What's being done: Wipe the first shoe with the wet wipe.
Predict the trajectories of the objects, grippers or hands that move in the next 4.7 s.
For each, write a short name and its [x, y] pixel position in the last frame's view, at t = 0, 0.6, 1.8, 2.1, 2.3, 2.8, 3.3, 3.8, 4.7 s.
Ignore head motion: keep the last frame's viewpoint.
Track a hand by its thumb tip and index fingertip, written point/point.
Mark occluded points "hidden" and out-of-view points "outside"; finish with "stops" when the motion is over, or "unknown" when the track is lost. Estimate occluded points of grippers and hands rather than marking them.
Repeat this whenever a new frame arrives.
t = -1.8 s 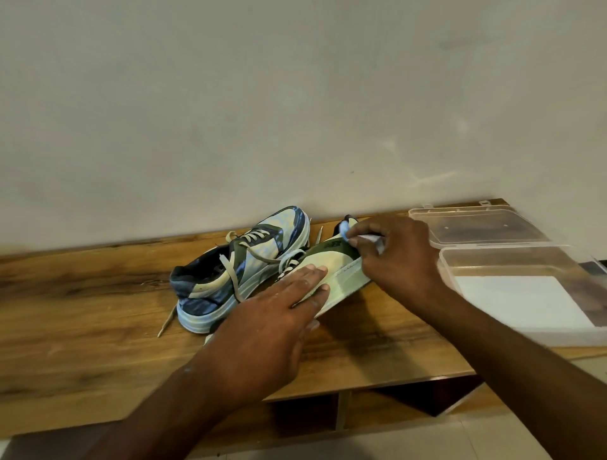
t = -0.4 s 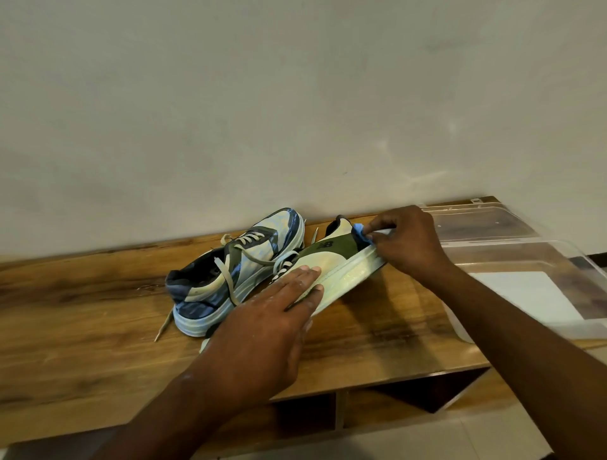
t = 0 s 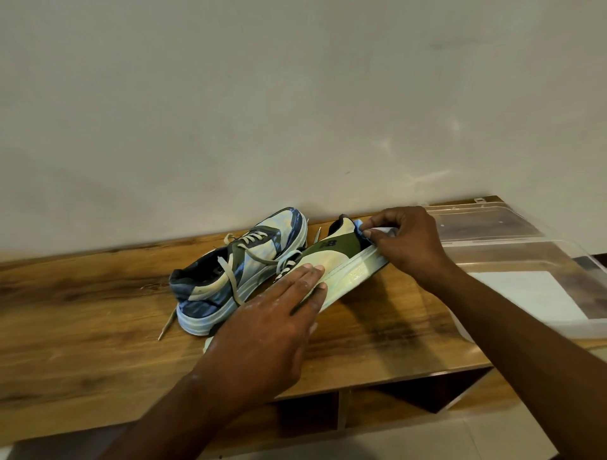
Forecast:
green, cream and black sneaker: [308, 267] [303, 278] [299, 290] [301, 291] [301, 304] [362, 303] [360, 266] stops
blue and white wet wipe: [366, 230] [375, 239] [407, 273] [409, 285] [428, 302] [499, 358] [393, 342] [387, 285] [379, 336]
left hand: [312, 328]/[320, 288] [329, 339]/[340, 281] [338, 329]/[355, 278] [343, 334]/[355, 279] [342, 334]/[359, 295] [363, 333]/[390, 321] [332, 302]/[343, 252] [361, 298]/[345, 276] [364, 284]/[339, 263]
right hand: [365, 230]/[362, 223] [374, 237]/[368, 234] [403, 259]/[395, 242] [402, 266]/[385, 255] [415, 283]/[399, 278] [468, 338]/[461, 357] [384, 328]/[375, 322] [390, 293]/[382, 279] [384, 350]/[380, 340]

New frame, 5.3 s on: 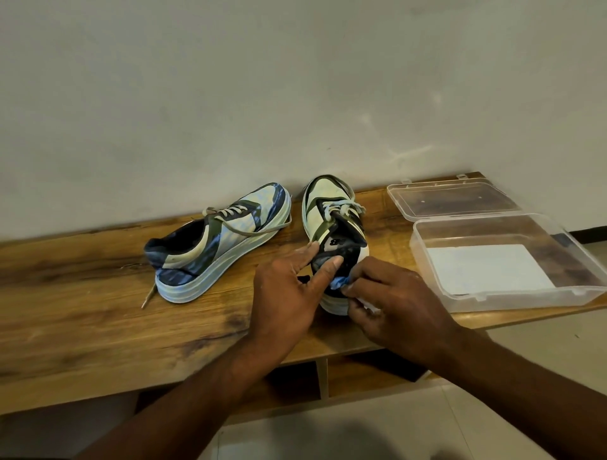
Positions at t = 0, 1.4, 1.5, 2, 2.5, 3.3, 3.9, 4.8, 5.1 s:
blue and white wet wipe: [341, 285] [376, 275] [370, 281] [377, 282] [351, 286] [327, 261] [334, 270] [382, 275] [370, 277]
left hand: [339, 257]/[318, 236] [338, 260]/[316, 238] [338, 260]/[316, 239] [341, 261]/[320, 238] [342, 291]/[322, 238] [336, 284]/[333, 246] [339, 294]/[332, 242] [357, 288]/[330, 238] [353, 291]/[319, 238]
right hand: [348, 306]/[345, 296] [386, 272]/[383, 257] [375, 285]/[372, 266] [376, 269]/[379, 259] [358, 267]/[357, 258] [328, 281]/[325, 267] [344, 294]/[339, 274] [389, 282]/[388, 274] [376, 280]/[372, 271]

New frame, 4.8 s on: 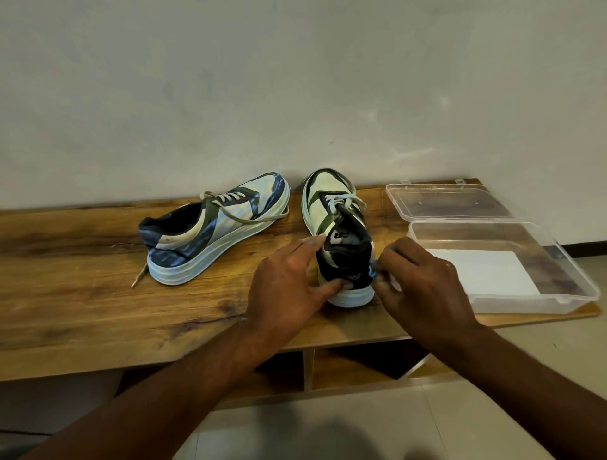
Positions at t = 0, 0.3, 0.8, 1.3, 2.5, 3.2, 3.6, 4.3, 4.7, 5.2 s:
green, cream and black sneaker: [337, 234] [337, 234] [326, 233] [305, 240] [289, 232] [276, 224] [280, 231] stops
blue and white wet wipe: [374, 271] [361, 272] [350, 268] [323, 260] [294, 244] [276, 245] [284, 249] [280, 242] [293, 234] [278, 240]
left hand: [348, 283]/[325, 231] [343, 285]/[314, 230] [328, 263]/[312, 245] [272, 271]/[275, 265] [252, 259]/[257, 261] [260, 238]/[250, 249] [263, 252]/[251, 260] stops
right hand: [380, 279]/[379, 271] [367, 275]/[364, 266] [353, 275]/[350, 259] [330, 269]/[324, 248] [299, 254]/[290, 239] [283, 251]/[274, 231] [290, 273]/[279, 258] [298, 269]/[280, 252] [310, 257]/[291, 242] [284, 261]/[276, 245]

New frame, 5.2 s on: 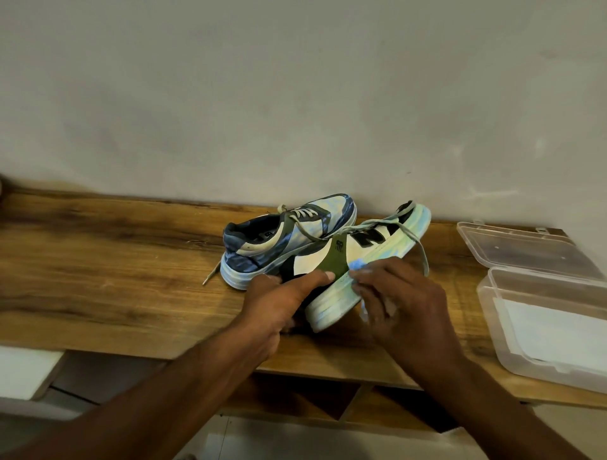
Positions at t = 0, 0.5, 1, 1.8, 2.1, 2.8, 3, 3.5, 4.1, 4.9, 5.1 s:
green, cream and black sneaker: [353, 258] [357, 257] [356, 261] [365, 277] [365, 274] [360, 274] [361, 273] stops
blue and white wet wipe: [358, 267] [330, 291] [378, 272] [364, 289] [346, 302] [383, 278] [382, 274] [381, 279] [389, 280] [408, 266] [380, 283]
left hand: [335, 276]/[317, 280] [332, 278]/[321, 284] [334, 280]/[321, 282] [331, 293]/[315, 291] [329, 294]/[313, 292] [330, 284]/[282, 253] [365, 305]/[353, 254] [361, 306]/[357, 277] [358, 309]/[358, 283] [363, 312]/[363, 287] [364, 313]/[362, 288]
right hand: [360, 290]/[355, 273] [334, 312]/[324, 302] [369, 277]/[378, 250] [361, 295]/[354, 283] [348, 308]/[338, 295] [381, 281]/[378, 266] [381, 279]/[378, 265] [388, 296]/[378, 270] [393, 282]/[388, 263] [413, 260]/[410, 243] [378, 285]/[374, 266]

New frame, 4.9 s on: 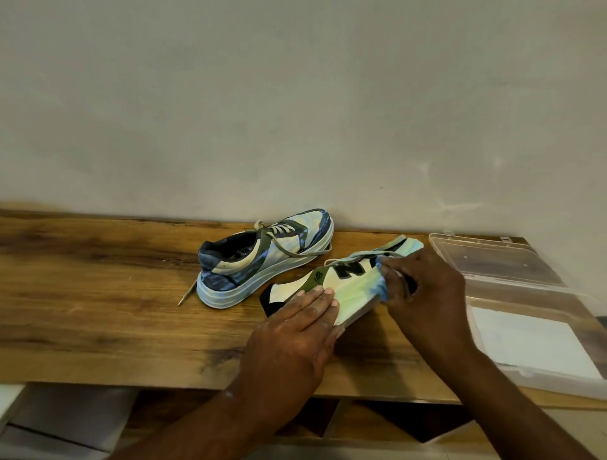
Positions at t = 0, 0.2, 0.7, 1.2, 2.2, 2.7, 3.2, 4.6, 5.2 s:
blue and white wet wipe: [380, 279] [355, 297] [355, 292] [393, 273] [369, 285] [405, 274] [422, 271] [427, 265] [406, 276]
left hand: [337, 327]/[338, 301] [338, 327]/[337, 302] [326, 326]/[326, 300] [312, 344]/[322, 318] [337, 311]/[342, 291] [344, 328]/[349, 306] [359, 343]/[363, 319] [355, 338]/[358, 312] [351, 333]/[354, 307]
right hand: [385, 273]/[382, 257] [353, 299]/[348, 280] [357, 299]/[353, 285] [400, 266]/[398, 252] [371, 280]/[366, 267] [411, 262]/[407, 251] [427, 261]/[422, 249] [434, 255]/[426, 242] [410, 266]/[402, 257]

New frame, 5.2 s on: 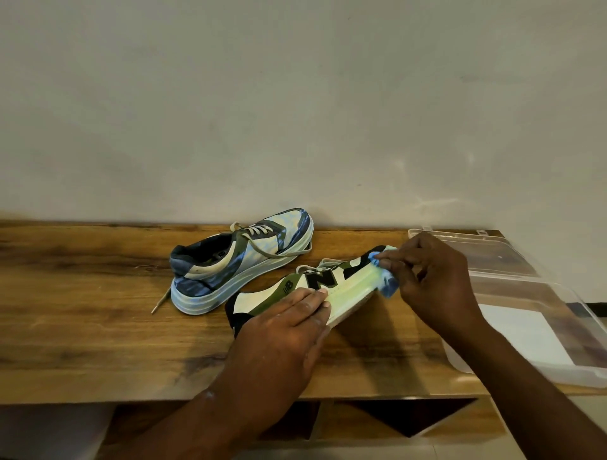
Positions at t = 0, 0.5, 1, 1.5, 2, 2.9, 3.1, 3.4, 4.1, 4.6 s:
green, cream and black sneaker: [318, 289] [324, 292] [322, 294] [305, 309] [316, 320] [347, 310] [366, 312] [362, 287] [354, 277] [358, 278]
blue and white wet wipe: [383, 273] [406, 258] [397, 265] [394, 290] [417, 310] [440, 386] [430, 411] [390, 371] [360, 304] [381, 306]
left hand: [327, 334]/[331, 307] [334, 342]/[339, 316] [338, 345]/[340, 318] [340, 356]/[348, 307] [323, 360]/[354, 329] [321, 341]/[360, 312] [321, 340]/[355, 301] [325, 309]/[346, 266] [355, 342]/[333, 278] [360, 344]/[336, 281]
right hand: [387, 263]/[379, 254] [419, 252]/[402, 243] [413, 265]/[396, 251] [397, 276]/[389, 268] [415, 298]/[403, 291] [439, 368]/[447, 364] [431, 392]/[435, 387] [386, 354]/[394, 352] [355, 290]/[349, 283] [384, 301]/[372, 295]

